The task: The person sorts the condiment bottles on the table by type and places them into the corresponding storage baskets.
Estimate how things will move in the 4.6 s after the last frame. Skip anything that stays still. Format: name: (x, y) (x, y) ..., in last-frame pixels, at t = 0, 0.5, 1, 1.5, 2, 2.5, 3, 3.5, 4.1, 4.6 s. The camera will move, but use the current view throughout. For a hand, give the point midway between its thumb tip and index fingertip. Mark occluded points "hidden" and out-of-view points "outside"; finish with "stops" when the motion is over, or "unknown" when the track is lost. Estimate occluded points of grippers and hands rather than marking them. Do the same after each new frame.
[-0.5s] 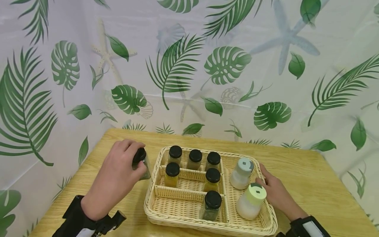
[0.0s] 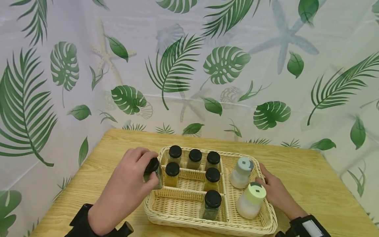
black-lidded glass jar of green herbs: (154, 174) (163, 186) (170, 194) (172, 199) (175, 199) (175, 199) (173, 198) (173, 198) (174, 193) (175, 179)
wicker basket with dividers: (211, 192) (211, 192) (211, 192) (211, 192) (211, 192) (211, 192) (211, 192) (211, 192) (211, 187) (211, 175)
left hand: (164, 161) (174, 172) (181, 181) (182, 186) (185, 186) (187, 185) (173, 162) (166, 165) (166, 161) (168, 152)
right hand: (257, 164) (257, 163) (258, 163) (258, 164) (258, 163) (258, 163) (258, 163) (258, 163) (256, 160) (253, 151)

